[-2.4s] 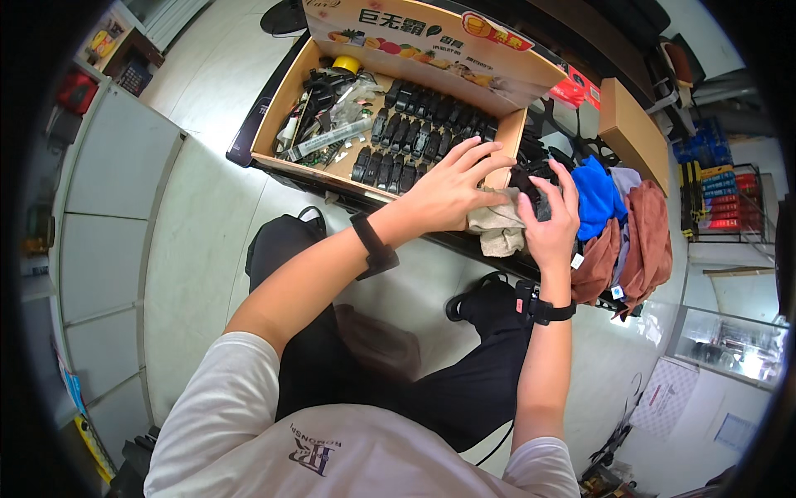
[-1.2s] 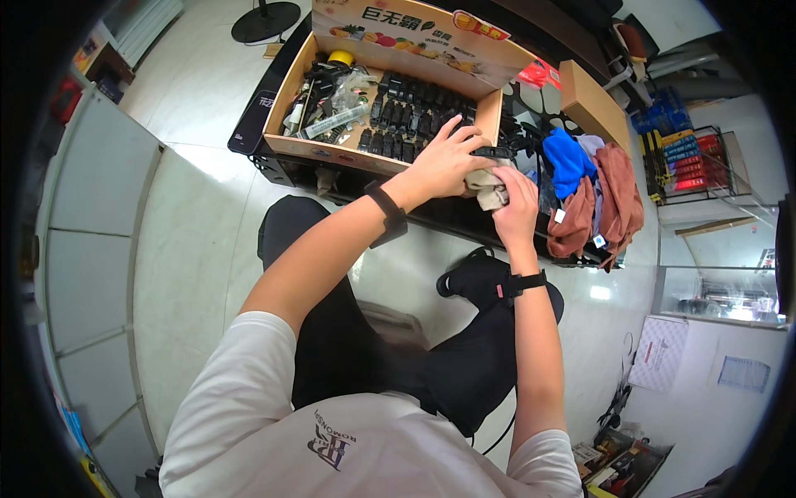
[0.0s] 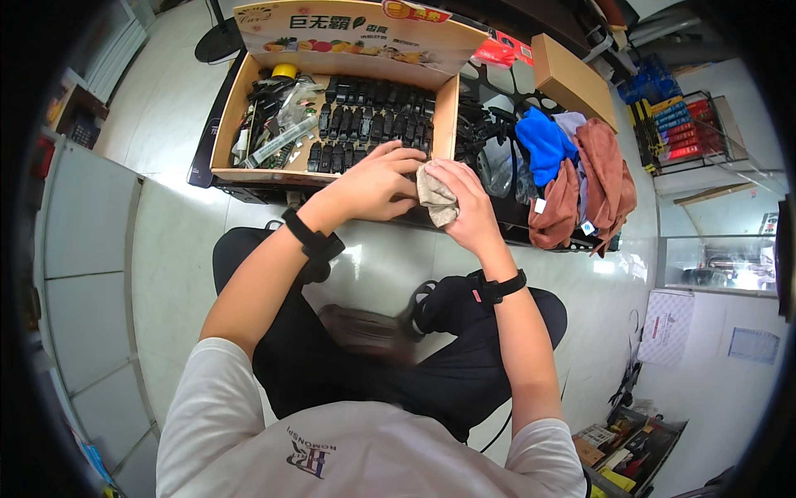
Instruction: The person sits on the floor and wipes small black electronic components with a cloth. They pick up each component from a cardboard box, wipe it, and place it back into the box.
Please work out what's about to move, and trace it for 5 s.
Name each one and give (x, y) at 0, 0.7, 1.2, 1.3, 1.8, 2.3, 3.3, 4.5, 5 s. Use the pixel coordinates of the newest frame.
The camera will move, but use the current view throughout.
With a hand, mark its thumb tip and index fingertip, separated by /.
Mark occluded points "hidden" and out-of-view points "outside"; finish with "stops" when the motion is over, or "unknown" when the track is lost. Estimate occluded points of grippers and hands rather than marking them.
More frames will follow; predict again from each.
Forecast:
beige cloth: (437, 194) (448, 200) (451, 201) (457, 197) (450, 193) (437, 198) (450, 199) (429, 189) (434, 184)
small black electronic component: hidden hidden hidden hidden (416, 185) (404, 189) (420, 190) (387, 174) (389, 174)
left hand: (407, 205)/(418, 195) (416, 182)/(427, 175) (425, 187)/(433, 178) (428, 185)/(432, 177) (418, 198)/(431, 179) (407, 193)/(416, 181) (418, 197)/(415, 184) (391, 180)/(383, 168) (388, 181)/(385, 167)
right hand: (434, 203)/(429, 167) (436, 207)/(438, 175) (443, 206)/(444, 174) (450, 201)/(453, 170) (444, 204)/(445, 168) (434, 208)/(422, 178) (460, 208)/(446, 170) (428, 207)/(425, 165) (415, 198)/(456, 149)

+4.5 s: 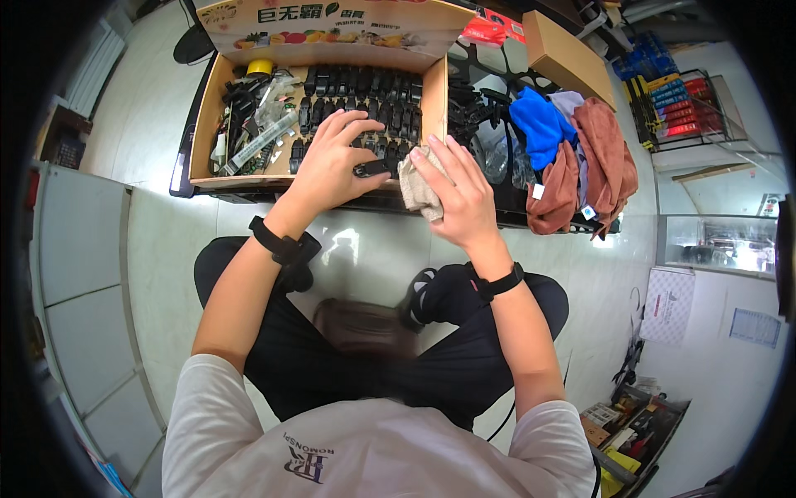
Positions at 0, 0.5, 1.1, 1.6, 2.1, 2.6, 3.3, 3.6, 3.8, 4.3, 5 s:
beige cloth: (419, 183) (424, 178) (444, 156) (434, 169) (422, 179) (428, 180) (431, 191) (398, 201) (434, 186) (459, 174) (421, 204)
small black electronic component: (374, 168) (376, 168) (384, 173) (386, 174) (384, 175) (386, 175) (396, 183) (399, 184) (401, 184) (401, 178) (394, 185)
left hand: (379, 174)/(369, 162) (376, 176)/(372, 161) (389, 180)/(379, 166) (390, 182)/(378, 170) (386, 183)/(380, 169) (387, 181)/(381, 167) (394, 191)/(400, 175) (387, 188)/(395, 173) (398, 193)/(403, 177) (385, 188)/(396, 170) (384, 192)/(403, 173)
right hand: (420, 201)/(413, 158) (405, 192)/(446, 139) (453, 179)/(442, 139) (429, 183)/(441, 155) (403, 202)/(416, 151) (404, 193)/(425, 141) (426, 199)/(427, 162) (394, 211)/(398, 176) (422, 194)/(434, 154) (446, 188)/(455, 148) (424, 212)/(411, 178)

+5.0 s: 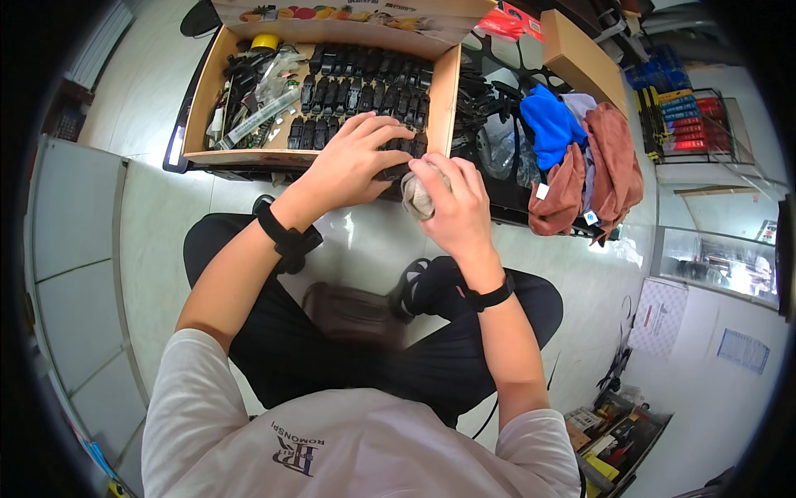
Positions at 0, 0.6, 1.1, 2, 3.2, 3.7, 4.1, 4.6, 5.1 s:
beige cloth: (420, 194) (412, 191) (420, 189) (407, 183) (421, 198) (400, 184) (443, 168) (441, 166) (454, 177)
right hand: (423, 202)/(412, 166) (411, 200)/(401, 161) (414, 202)/(412, 150) (412, 202)/(400, 162) (417, 211)/(410, 174) (401, 199)/(396, 160) (425, 187)/(439, 139) (420, 190)/(435, 138) (443, 203)/(448, 150)

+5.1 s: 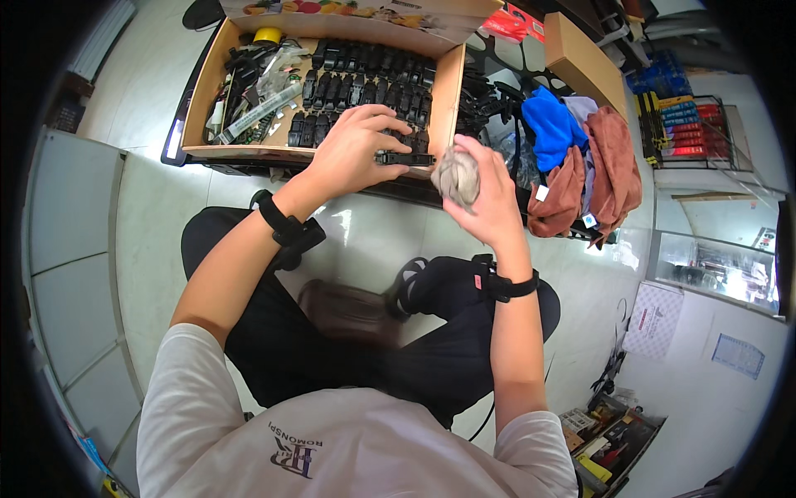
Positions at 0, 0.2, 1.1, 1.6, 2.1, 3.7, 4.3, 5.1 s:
beige cloth: (456, 177) (430, 207) (466, 178) (448, 170) (444, 166) (448, 178) (437, 190) (435, 183)
right hand: (444, 202)/(451, 149) (433, 224)/(419, 178) (448, 200)/(455, 147) (430, 191)/(438, 141) (423, 172)/(446, 134) (432, 186)/(453, 145) (412, 200)/(442, 160) (421, 194)/(436, 152)

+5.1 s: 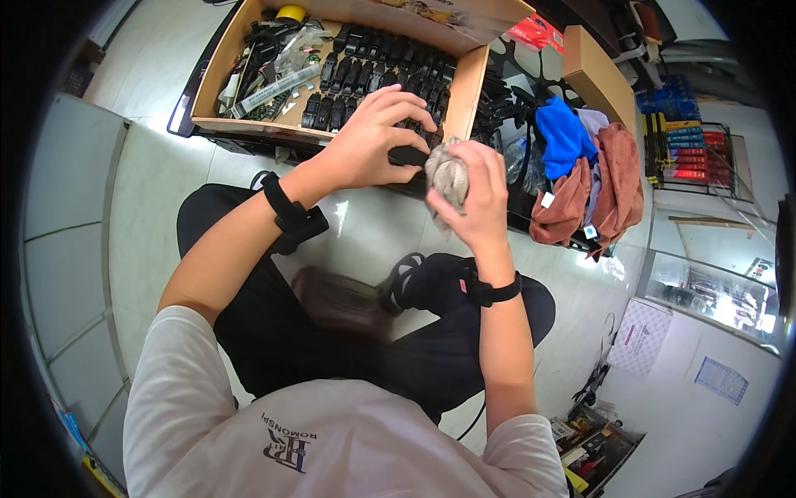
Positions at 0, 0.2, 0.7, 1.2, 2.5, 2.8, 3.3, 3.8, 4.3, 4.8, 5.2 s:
beige cloth: (446, 179) (451, 183) (443, 178) (439, 175) (468, 174) (424, 190) (455, 164) (424, 185) (404, 185) (412, 171) (414, 167)
small black electronic component: (408, 157) (404, 160) (404, 158) (392, 152) (410, 140) (408, 142) (405, 146) (397, 132) (371, 141) (299, 90) (292, 108)
left hand: (406, 166)/(419, 152) (408, 177)/(422, 161) (406, 170)/(409, 151) (382, 161)/(391, 144) (396, 150)/(408, 129) (403, 173)/(413, 155) (390, 157)/(403, 136) (372, 133)/(403, 117) (362, 154)/(367, 131) (289, 95)/(301, 81) (283, 103)/(296, 101)
right hand: (431, 189)/(452, 148) (437, 192)/(451, 152) (429, 191)/(440, 153) (426, 186)/(438, 145) (454, 185)/(464, 145) (416, 200)/(412, 166) (443, 170)/(457, 133) (415, 207)/(403, 147) (412, 190)/(385, 154) (419, 189)/(394, 150) (416, 189)/(397, 145)

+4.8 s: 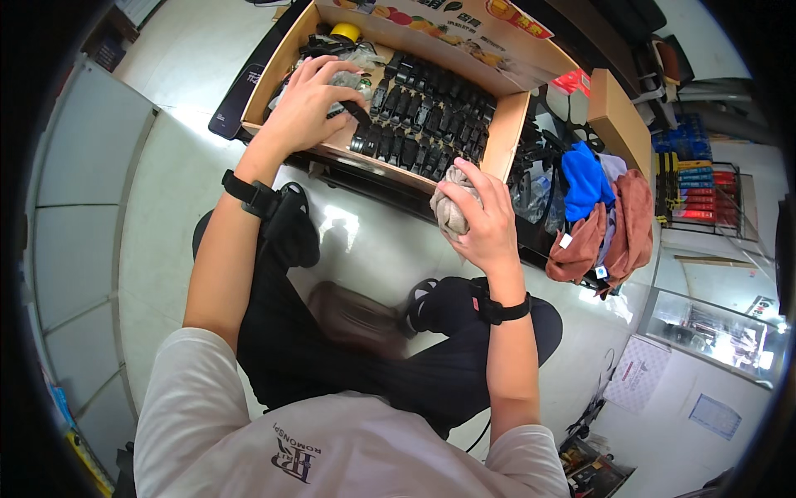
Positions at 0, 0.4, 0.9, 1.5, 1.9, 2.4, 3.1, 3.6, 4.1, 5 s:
beige cloth: (453, 205) (455, 202) (455, 203) (452, 203) (483, 217) (503, 227) (500, 224) (502, 244) (495, 222) (515, 219)
small black electronic component: (354, 112) (342, 127) (349, 132) stops
small black electronic component: hidden hidden hidden hidden hidden hidden hidden (499, 197) (463, 190) (482, 201)
left hand: (340, 115)/(353, 102) (331, 120)/(343, 120) (335, 114)/(343, 105) (388, 140)/(425, 115) (452, 200)/(495, 176) (473, 180)/(503, 164) (460, 168)/(489, 150) (479, 194)/(512, 171) (459, 193)/(473, 183) (461, 197)/(471, 189)
right hand: (455, 222)/(441, 185) (452, 222)/(444, 181) (453, 224)/(446, 183) (449, 224)/(446, 180) (466, 229)/(483, 193) (500, 240)/(513, 195) (500, 232)/(512, 191) (507, 255)/(496, 210) (478, 242)/(498, 197) (503, 224)/(525, 187)

